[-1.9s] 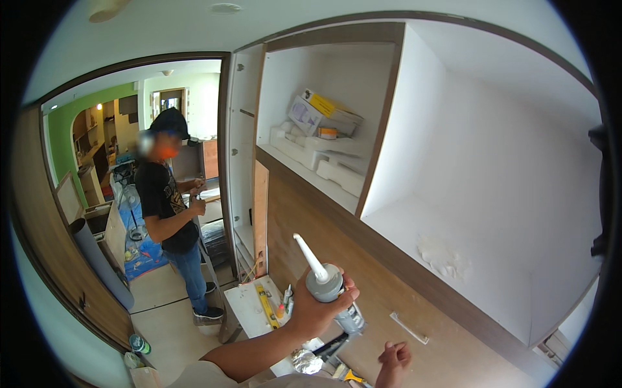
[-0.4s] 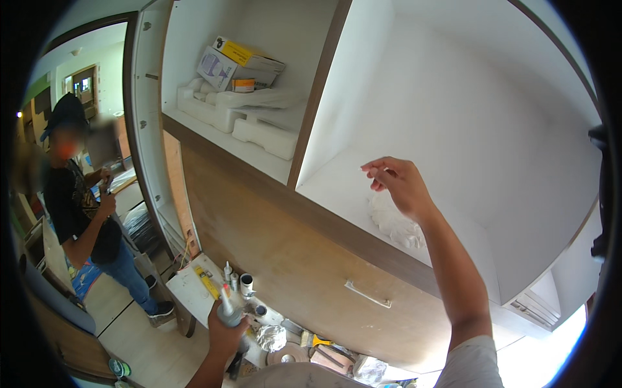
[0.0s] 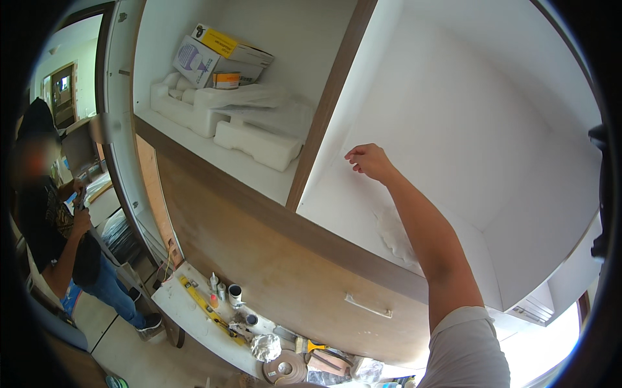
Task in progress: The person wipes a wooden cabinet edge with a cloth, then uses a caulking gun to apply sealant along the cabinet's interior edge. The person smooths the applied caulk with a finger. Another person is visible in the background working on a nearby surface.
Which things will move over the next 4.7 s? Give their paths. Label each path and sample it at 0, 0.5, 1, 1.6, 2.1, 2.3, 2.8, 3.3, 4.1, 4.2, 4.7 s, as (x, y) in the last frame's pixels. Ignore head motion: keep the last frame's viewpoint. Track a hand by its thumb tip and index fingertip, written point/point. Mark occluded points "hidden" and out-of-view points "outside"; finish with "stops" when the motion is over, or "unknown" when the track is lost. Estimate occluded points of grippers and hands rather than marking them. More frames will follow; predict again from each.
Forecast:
grey caulking gun with sealant tube: hidden hidden hidden hidden hidden hidden hidden hidden (192, 385) (191, 381) (228, 381)
crumpled white cloth: (394, 236) (394, 236) (394, 236) (394, 236) (394, 236) (394, 236) (394, 236) (394, 236) (393, 237) (396, 241) (407, 245)
left hand: outside outside outside outside outside outside outside outside outside/(195, 384) (204, 385)/(193, 375) (208, 384)/(176, 360)
right hand: (354, 158)/(348, 160) (349, 159)/(341, 158) (353, 167)/(339, 161) (347, 174)/(333, 169) (357, 166)/(346, 159) (353, 159)/(345, 154) (351, 165)/(340, 161) (346, 187)/(332, 183) (411, 257)/(417, 256) (413, 263)/(420, 260) (412, 302)/(424, 298)

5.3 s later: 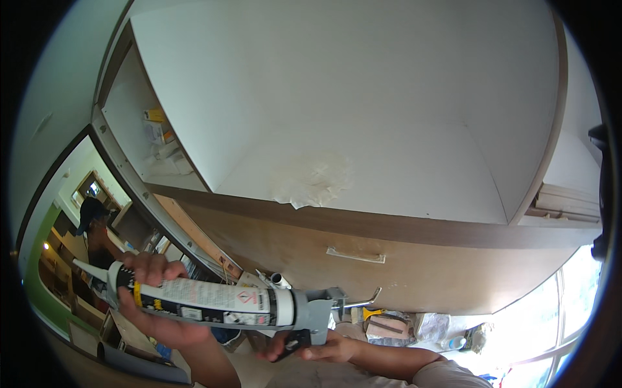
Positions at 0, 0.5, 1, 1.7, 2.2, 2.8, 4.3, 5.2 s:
grey caulking gun with sealant tube: (224, 304) (245, 280) (238, 275) (218, 282) (221, 279) (240, 336) outside (260, 386)
left hand: (119, 293)/(125, 258) (210, 272)/(190, 248) (203, 264)/(184, 245) (242, 277)/(220, 267) (236, 278)/(220, 265) (250, 338)/(239, 332) outside outside
right hand: (301, 355)/(275, 346) (326, 334)/(325, 344) (312, 327)/(309, 339) (182, 275)/(167, 250) (187, 264)/(170, 250) (285, 120)/(286, 122) (287, 123)/(288, 124) (299, 121)/(291, 122)

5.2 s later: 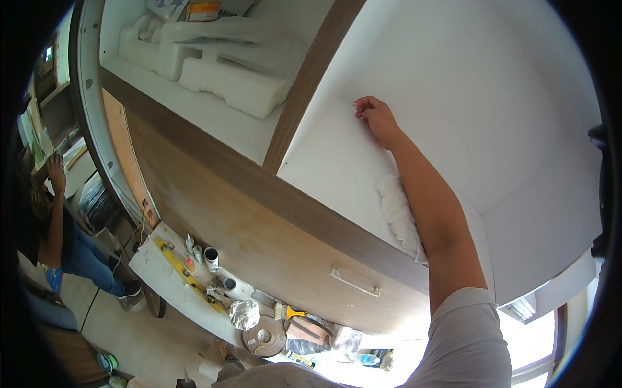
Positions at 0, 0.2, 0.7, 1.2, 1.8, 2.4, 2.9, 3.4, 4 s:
right hand: (365, 114)/(353, 106) (363, 116)/(349, 110) (353, 122)/(334, 117) (353, 125)/(332, 116) (357, 128)/(334, 119) (355, 129)/(331, 115) (360, 129)/(334, 114) (361, 132)/(334, 117) (357, 126)/(331, 116)

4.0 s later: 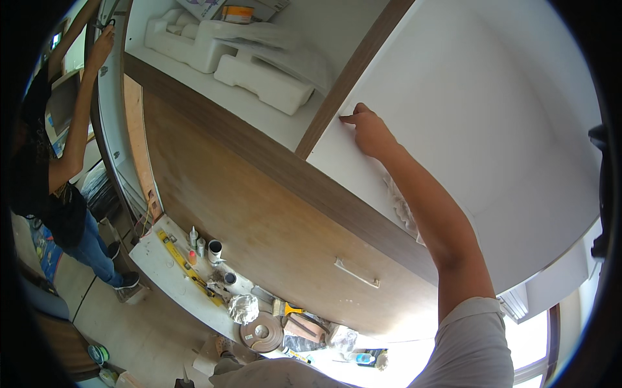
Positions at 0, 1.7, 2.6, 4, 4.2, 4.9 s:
grey caulking gun with sealant tube: (186, 380) hidden (181, 330) (415, 363) (410, 349) (379, 339)
left hand: (197, 387)/(191, 385) (189, 371)/(179, 367) (154, 319)/(137, 295) (473, 387)/(473, 362) (463, 366)/(462, 344) (432, 351)/(424, 334)
right hand: (366, 130)/(343, 119) (384, 145)/(368, 135) (390, 310)/(394, 304) (395, 378)/(386, 377) (402, 364)/(388, 371) (382, 354)/(367, 362)

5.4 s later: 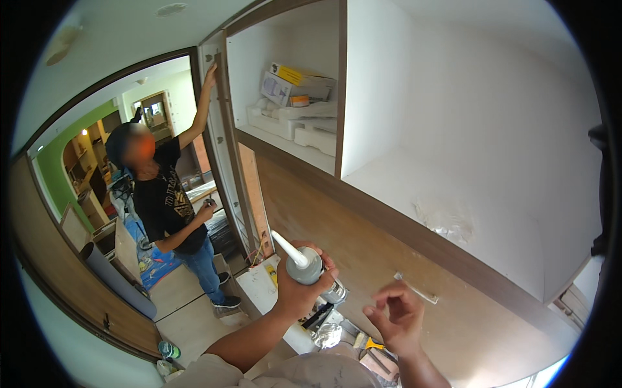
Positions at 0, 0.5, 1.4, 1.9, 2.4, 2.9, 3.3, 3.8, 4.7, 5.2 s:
grey caulking gun with sealant tube: (311, 274) (291, 285) (263, 328) (253, 341) (244, 353) (232, 362) (235, 358) (235, 361) hidden hidden
left hand: (336, 273)/(317, 253) (319, 291)/(303, 267) (268, 337)/(263, 326) (238, 376)/(232, 368) (248, 362)/(244, 352) (237, 368)/(234, 364) (241, 365)/(235, 356) (240, 366)/(234, 359) (242, 368)/(237, 366) (245, 360)/(239, 357)
right hand: (362, 312)/(374, 301) (276, 269)/(274, 252) (396, 158)/(391, 160) (399, 156)/(395, 159) (396, 158)/(392, 158) (401, 157)/(395, 156) (400, 159)/(393, 158) (396, 164)/(389, 162) (409, 163)/(398, 157) (393, 181)/(376, 177)

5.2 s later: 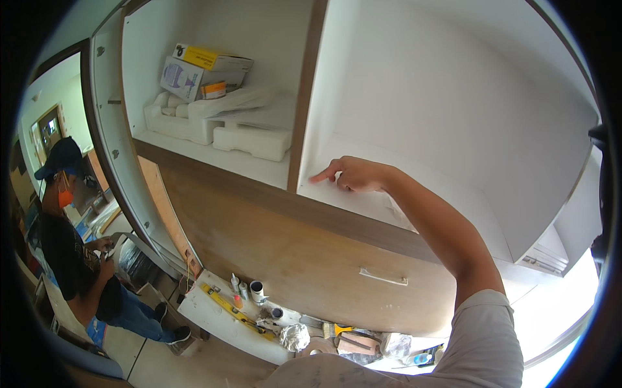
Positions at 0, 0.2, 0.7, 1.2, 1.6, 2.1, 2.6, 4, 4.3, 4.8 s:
grey caulking gun with sealant tube: hidden (228, 380) (227, 358) (296, 346) (368, 328) (389, 304) (382, 305) (336, 324) (321, 328) (291, 334)
crumpled white cloth: (398, 211) (398, 211) (431, 213) (431, 217) stops
left hand: outside outside (232, 351)/(216, 343) (292, 342)/(257, 326) (349, 343)/(312, 309) (404, 301)/(386, 264) (400, 302)/(374, 270) (353, 308)/(329, 300) (348, 323)/(326, 308) (323, 324)/(296, 307)
right hand: (348, 179)/(324, 176) (396, 185)/(384, 172) (422, 214)/(428, 213) (429, 233)/(432, 223) (403, 349)/(385, 338) (438, 337)/(409, 348) (417, 341)/(407, 351) (366, 324)/(370, 320) (356, 353)/(367, 327) (296, 342)/(292, 331)

